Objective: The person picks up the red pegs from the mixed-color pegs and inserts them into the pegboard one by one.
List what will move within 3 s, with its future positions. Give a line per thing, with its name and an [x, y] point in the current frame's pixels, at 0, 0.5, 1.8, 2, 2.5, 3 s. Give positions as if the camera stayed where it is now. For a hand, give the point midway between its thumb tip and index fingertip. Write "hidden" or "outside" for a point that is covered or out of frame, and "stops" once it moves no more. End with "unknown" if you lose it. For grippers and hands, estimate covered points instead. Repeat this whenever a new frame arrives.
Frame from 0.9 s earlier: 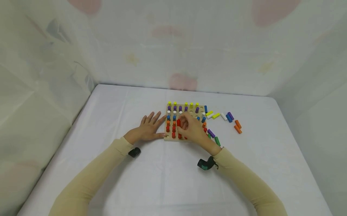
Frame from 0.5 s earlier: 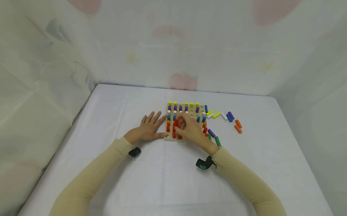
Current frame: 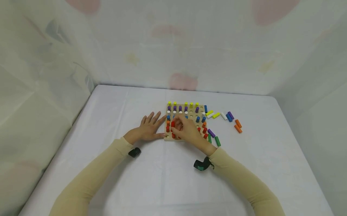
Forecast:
red cylindrical peg: [173, 124] [170, 126] [167, 132] stops
right hand: [169, 126] [167, 127] [163, 134] stops

